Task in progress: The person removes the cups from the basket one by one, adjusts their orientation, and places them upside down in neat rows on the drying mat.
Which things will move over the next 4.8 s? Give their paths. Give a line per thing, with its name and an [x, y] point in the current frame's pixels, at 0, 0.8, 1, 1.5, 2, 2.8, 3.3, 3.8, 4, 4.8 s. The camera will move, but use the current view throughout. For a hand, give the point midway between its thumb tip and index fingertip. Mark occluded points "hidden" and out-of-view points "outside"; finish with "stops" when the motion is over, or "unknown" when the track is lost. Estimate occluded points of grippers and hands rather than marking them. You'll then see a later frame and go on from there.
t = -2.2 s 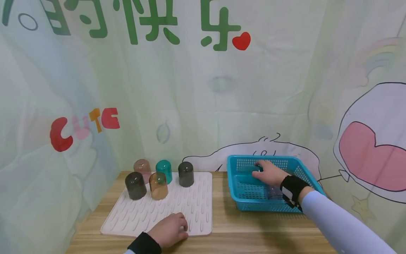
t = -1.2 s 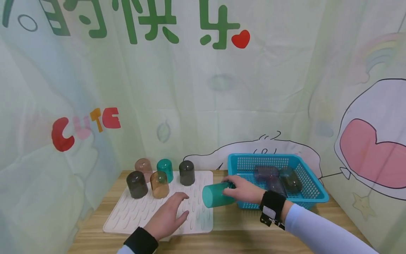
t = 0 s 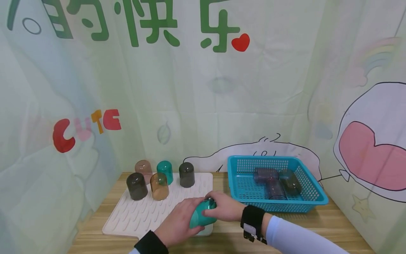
teal translucent cup: [203, 213] [193, 210] [189, 206] [181, 191] [183, 188] stops
left hand: [198, 211] [187, 205] [182, 201] [173, 185] [174, 182] [177, 182] [175, 182] [177, 190] [181, 206] [180, 230]
right hand: [195, 205] [195, 205] [197, 213] [199, 227] [201, 231] stops

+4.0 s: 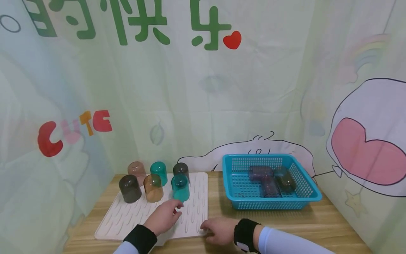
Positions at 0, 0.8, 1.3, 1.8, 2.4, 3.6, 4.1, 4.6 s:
pink translucent cup: [270, 187] [270, 187] [270, 187] [270, 187] [270, 187] [267, 186] [264, 183] [259, 179]
left hand: [176, 207] [176, 232] stops
right hand: [198, 232] [197, 232] [205, 202] [233, 174] [254, 178] [258, 190] [250, 183] [249, 176]

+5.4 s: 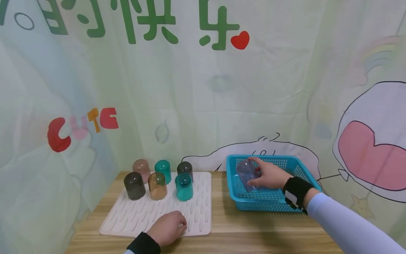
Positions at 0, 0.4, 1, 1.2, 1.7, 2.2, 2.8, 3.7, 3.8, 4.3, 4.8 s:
pink translucent cup: [248, 175] [235, 181] [214, 196] [208, 202] [200, 208] [198, 210] [185, 206] [136, 196] [131, 197] [126, 203] [130, 202]
left hand: [179, 225] [184, 211] [187, 193] [188, 192] [190, 195] [188, 196] [177, 194] [128, 188] [122, 190] [116, 196] [119, 195]
right hand: [239, 170] [226, 176] [207, 190] [202, 195] [193, 202] [193, 202] [196, 221] [199, 230] stops

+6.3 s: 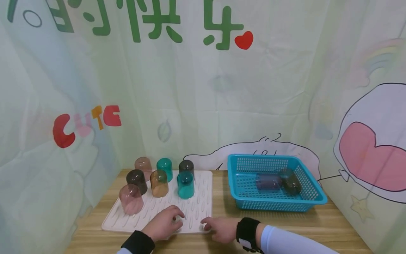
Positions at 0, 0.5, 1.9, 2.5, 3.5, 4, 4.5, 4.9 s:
left hand: [176, 219] [178, 226] stops
right hand: [199, 228] [200, 223] [250, 171] [260, 176] [264, 180] [267, 173] [262, 174] [258, 177]

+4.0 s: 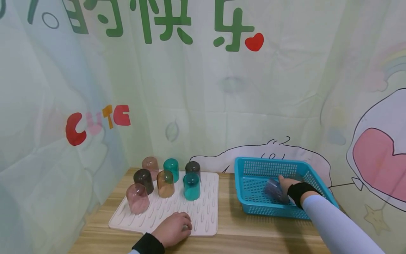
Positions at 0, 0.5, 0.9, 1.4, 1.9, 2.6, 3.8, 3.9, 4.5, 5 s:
pink translucent cup: [276, 190] [276, 189] [272, 183] [265, 178] [253, 182] [236, 195] [219, 212] [219, 212] [215, 213] [204, 210]
left hand: [184, 229] [185, 229] [184, 229] [184, 229] [184, 228] [190, 207] [217, 213] [217, 213] [212, 210] [200, 205]
right hand: [275, 178] [269, 178] [266, 180] [259, 175] [247, 177] [229, 190] [210, 199] [210, 200] [205, 200] [204, 200]

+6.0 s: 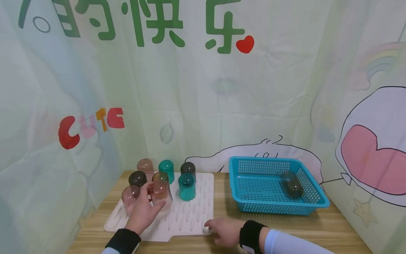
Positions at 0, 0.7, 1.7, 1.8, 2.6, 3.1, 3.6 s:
pink translucent cup: [161, 195] [157, 201] stops
left hand: [151, 191] [147, 196] [148, 196] [148, 194] [176, 200] [187, 223] [188, 228]

